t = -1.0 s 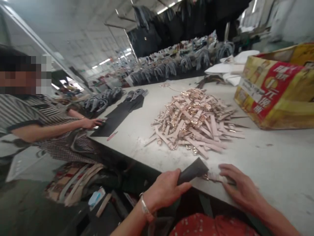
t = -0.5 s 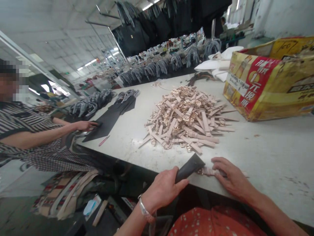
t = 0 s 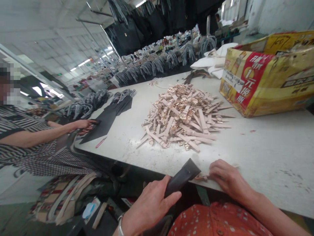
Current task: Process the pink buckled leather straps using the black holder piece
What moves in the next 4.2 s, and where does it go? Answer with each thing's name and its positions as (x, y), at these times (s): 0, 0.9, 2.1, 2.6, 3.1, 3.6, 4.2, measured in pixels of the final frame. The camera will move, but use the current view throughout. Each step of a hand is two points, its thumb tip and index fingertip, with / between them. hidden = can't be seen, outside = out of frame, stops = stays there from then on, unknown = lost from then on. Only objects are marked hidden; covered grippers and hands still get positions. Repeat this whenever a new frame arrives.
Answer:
black handheld trimmer tool: (183, 178) (186, 176) (195, 175) (193, 174) (195, 172) (190, 180) (189, 179)
pink buckled leather strap: (205, 177) (207, 175) (215, 172) (213, 173) (212, 174) stops
left hand: (178, 193)/(172, 192) (183, 194)/(175, 183) (194, 190)/(184, 187) (185, 194)/(179, 191) (197, 190)/(185, 185) (186, 197)/(179, 192) (186, 194)/(179, 189)
right hand: (213, 174)/(211, 178) (216, 177)/(210, 168) (215, 177)/(208, 165) unknown

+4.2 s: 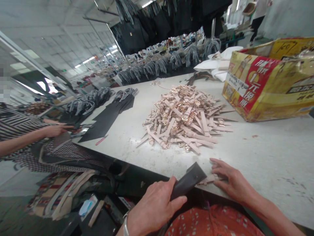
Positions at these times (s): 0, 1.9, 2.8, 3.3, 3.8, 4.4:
black handheld trimmer tool: (188, 182) (170, 184) (182, 180) (183, 176) stops
pink buckled leather strap: hidden (191, 146) (208, 170) (206, 169) (205, 169) (203, 170)
left hand: (184, 198)/(177, 191) (168, 203)/(165, 192) (179, 196)/(175, 186) (179, 189)/(174, 182) (178, 184)/(173, 180) (178, 184)/(174, 177)
right hand: (217, 181)/(210, 176) (194, 144)/(192, 140) (213, 175)/(209, 170) (208, 172)/(204, 170) (204, 169)/(206, 173) (204, 165)/(206, 168)

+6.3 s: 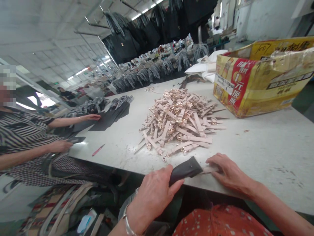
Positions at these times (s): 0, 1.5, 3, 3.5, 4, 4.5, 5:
black handheld trimmer tool: (185, 170) (183, 164) (182, 170) (176, 173) (169, 177) (171, 179) (169, 182)
pink buckled leather strap: (210, 169) (206, 169) (204, 169) (215, 143) hidden hidden hidden
pink buckled leather strap: (180, 146) (180, 146) (180, 146) (180, 146) (180, 146) (177, 149) (202, 165)
left hand: (181, 181)/(173, 177) (178, 173)/(171, 169) (177, 180)/(171, 175) unknown
right hand: (216, 171)/(208, 164) (220, 172)/(207, 159) (209, 171)/(205, 169) (217, 146)/(215, 143) (219, 88)/(220, 80) (183, 148)/(182, 148) (213, 166)/(210, 165)

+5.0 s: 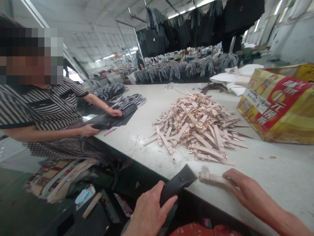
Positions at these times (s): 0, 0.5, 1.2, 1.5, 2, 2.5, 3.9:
black handheld trimmer tool: (178, 184) (191, 188) (198, 184) (198, 183) (197, 184) (193, 183) (208, 181)
pink buckled leather strap: (215, 178) (216, 183) (218, 184) (219, 184) (219, 186) (214, 183) (227, 189)
left hand: (173, 196)/(168, 196) (185, 201)/(178, 196) (192, 196)/(184, 186) (194, 194)/(185, 186) (194, 197)/(185, 186) (189, 194)/(181, 186) (203, 193)/(194, 183)
right hand: (228, 183)/(224, 181) (217, 186)/(212, 183) (218, 186)/(214, 185) (220, 186)/(215, 186) (221, 187)/(216, 186) (217, 183)/(220, 188) (221, 190)/(222, 189)

